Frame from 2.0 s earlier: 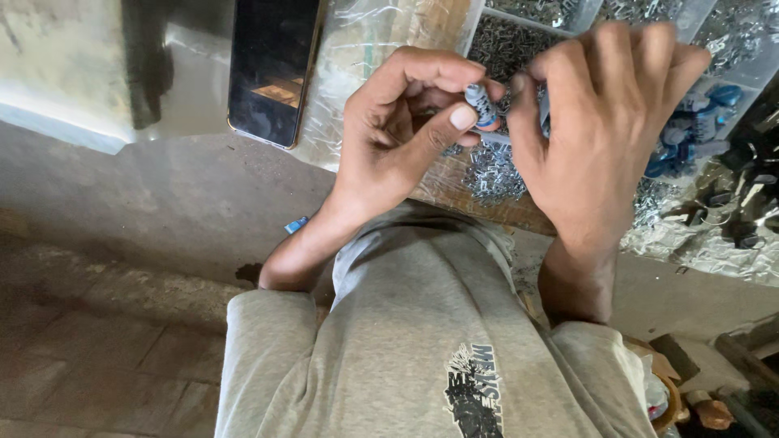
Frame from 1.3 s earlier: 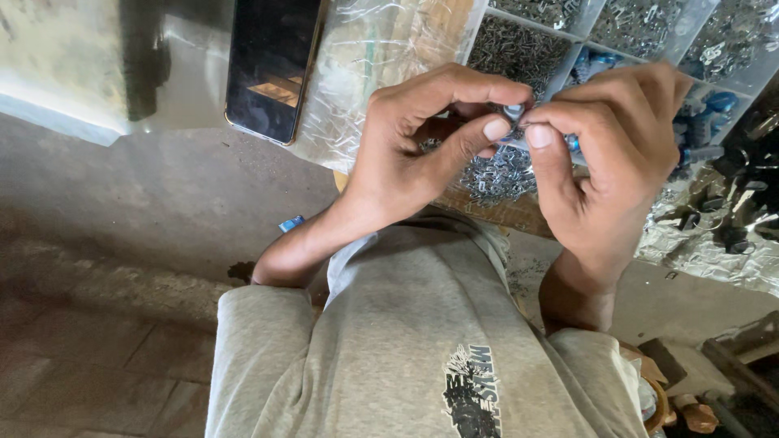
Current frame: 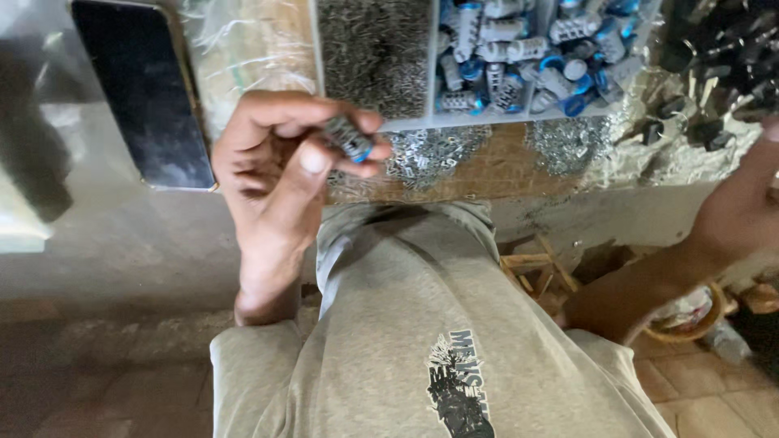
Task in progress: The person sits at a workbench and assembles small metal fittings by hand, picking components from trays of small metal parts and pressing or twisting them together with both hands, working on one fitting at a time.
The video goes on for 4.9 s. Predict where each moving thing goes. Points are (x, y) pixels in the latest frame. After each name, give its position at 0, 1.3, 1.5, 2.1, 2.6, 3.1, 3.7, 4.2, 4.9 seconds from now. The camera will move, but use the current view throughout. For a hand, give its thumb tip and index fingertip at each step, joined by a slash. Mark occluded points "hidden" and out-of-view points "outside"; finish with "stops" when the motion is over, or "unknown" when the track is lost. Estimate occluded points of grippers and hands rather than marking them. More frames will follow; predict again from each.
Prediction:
grey lock cylinder with blue cap: (348, 139) (455, 228) (466, 232) (484, 229) (477, 240) (468, 232) (441, 236) (442, 228) (427, 249)
left hand: (329, 144)/(328, 111) (444, 232)/(449, 206) (456, 238)/(465, 213) (479, 240)/(490, 214) (474, 255)/(484, 231) (462, 244)/(469, 222) (435, 240)/(441, 224) (433, 234)/(440, 214) (416, 258)/(422, 240)

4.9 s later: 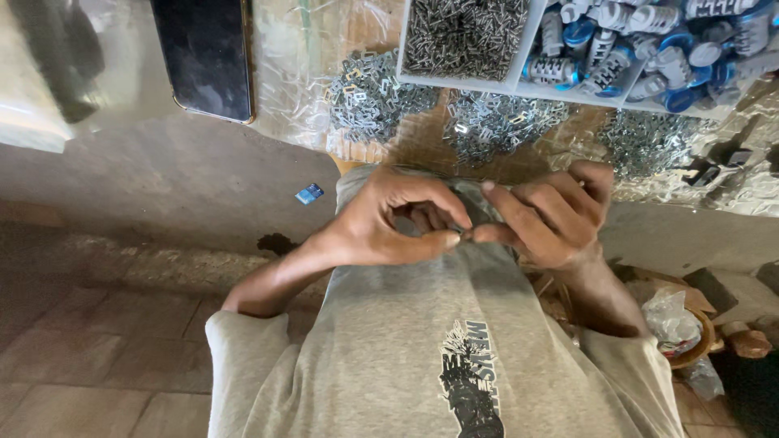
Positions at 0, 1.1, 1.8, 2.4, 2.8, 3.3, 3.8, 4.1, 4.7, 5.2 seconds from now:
grey lock cylinder with blue cap: (464, 234) (436, 221) (390, 174) (398, 177) (392, 175) (395, 177) (418, 188) (412, 235) (374, 187) (444, 195)
left hand: (450, 240)/(461, 223) (428, 222)/(433, 210) (384, 187)/(381, 154) (386, 182)/(390, 152) (381, 178)/(385, 148) (389, 185)/(392, 154) (408, 204)/(417, 177) (402, 241)/(409, 225) (368, 190)/(364, 165) (434, 202)/(441, 172)
right hand: (468, 232)/(491, 201) (447, 223)/(476, 185) (426, 176)/(429, 164) (424, 179)/(429, 163) (422, 180)/(425, 163) (416, 192)/(427, 183) (420, 197)/(436, 187) (397, 238)/(429, 226) (420, 187)/(422, 172) (440, 201)/(473, 213)

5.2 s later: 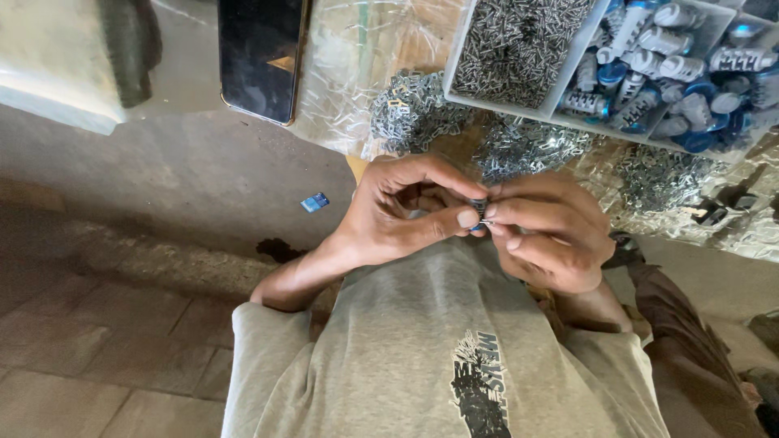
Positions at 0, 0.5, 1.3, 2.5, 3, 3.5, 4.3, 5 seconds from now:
grey lock cylinder with blue cap: (478, 213) (517, 227) (525, 231) hidden hidden hidden hidden hidden
pair of black-headed keys: (721, 208) (721, 208) (606, 233) hidden hidden hidden hidden hidden
pair of black-headed keys: hidden hidden hidden hidden outside (765, 268) outside outside
left hand: (467, 218)/(477, 192) (504, 236)/(516, 210) (516, 247)/(526, 220) (527, 201)/(517, 198) (516, 227)/(507, 220) (525, 221)/(543, 205) (563, 194)/(564, 172) (478, 185)/(464, 198)
right hand: (474, 217)/(506, 231) (654, 240)/(658, 226) (576, 244)/(578, 212) outside outside outside (633, 150)/(679, 129) (543, 100)/(567, 86)

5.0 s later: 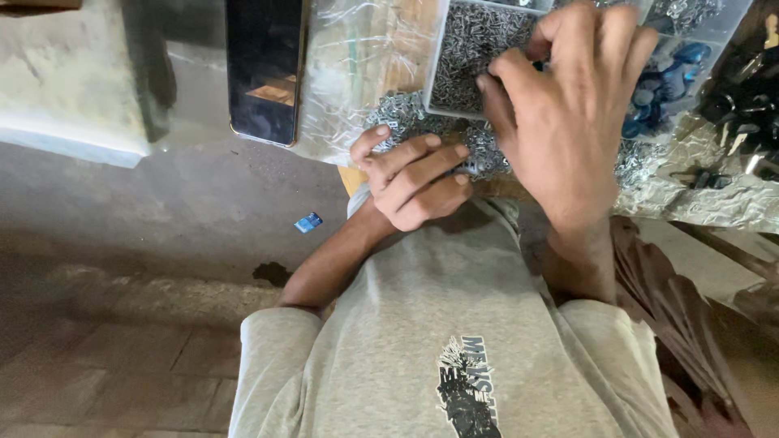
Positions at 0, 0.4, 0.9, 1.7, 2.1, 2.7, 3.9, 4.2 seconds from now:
grey lock cylinder with blue cap: hidden (465, 174) (503, 116) (511, 122) (512, 114) (514, 117) (458, 92) (483, 88)
left hand: (464, 171)/(454, 180) (470, 173)/(471, 187) (503, 133)/(503, 103) (502, 128)/(512, 104) (504, 121)/(512, 94) (503, 127)/(509, 108) (450, 97)/(446, 72) (475, 101)/(474, 74)
right hand: (506, 102)/(522, 90) (521, 62)/(533, 74) (530, 104)/(542, 102) (526, 103)/(538, 105) (527, 107)/(538, 103) (514, 117)/(532, 116) (519, 76)/(531, 61) (508, 82)/(546, 82)

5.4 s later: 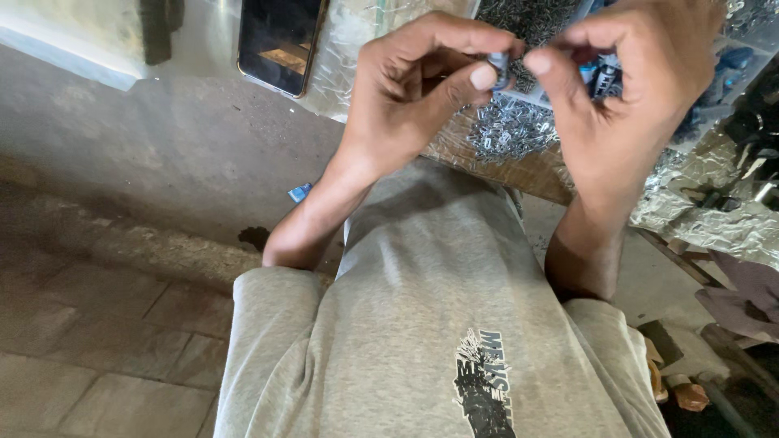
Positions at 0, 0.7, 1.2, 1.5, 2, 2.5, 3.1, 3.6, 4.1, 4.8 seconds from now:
grey lock cylinder with blue cap: (498, 69) (515, 65) (523, 76) (525, 76) (488, 91) (499, 171) (519, 203) (533, 215) (495, 193) (492, 199)
left hand: (486, 74)/(495, 42) (501, 75)/(507, 44) (516, 83)/(525, 58) (518, 81)/(528, 55) (473, 90)/(476, 62) (490, 174)/(492, 148) (510, 203)/(522, 183) (518, 221)/(533, 202) (491, 203)/(502, 185) (488, 200)/(497, 183)
right hand: (525, 54)/(566, 48) (544, 55)/(561, 63) (540, 67)/(549, 82) (557, 71)/(566, 70) (746, 212)/(743, 204) (563, 223)/(572, 210) (547, 204)/(553, 209) (533, 212)/(554, 232) (488, 201)/(513, 175) (513, 198)/(522, 197)

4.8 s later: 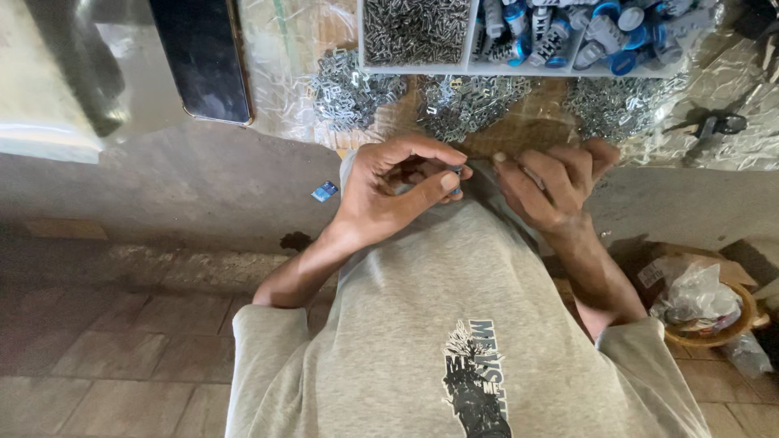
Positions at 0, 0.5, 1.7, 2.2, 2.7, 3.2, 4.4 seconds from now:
grey lock cylinder with blue cap: (455, 179) (479, 183) (467, 188) (465, 195) (460, 178) (480, 225) (467, 197)
left hand: (451, 181)/(458, 160) (469, 190)/(478, 167) (462, 184)/(472, 166) (456, 203)/(462, 187) (457, 190)/(464, 162) (469, 229)/(481, 211) (455, 206)/(463, 184)
right hand: (496, 164)/(502, 162) (479, 180)/(506, 193) (473, 177)/(480, 176) (473, 195)/(495, 151) (482, 179)/(495, 180) (477, 234)/(501, 216) (461, 214)/(482, 206)

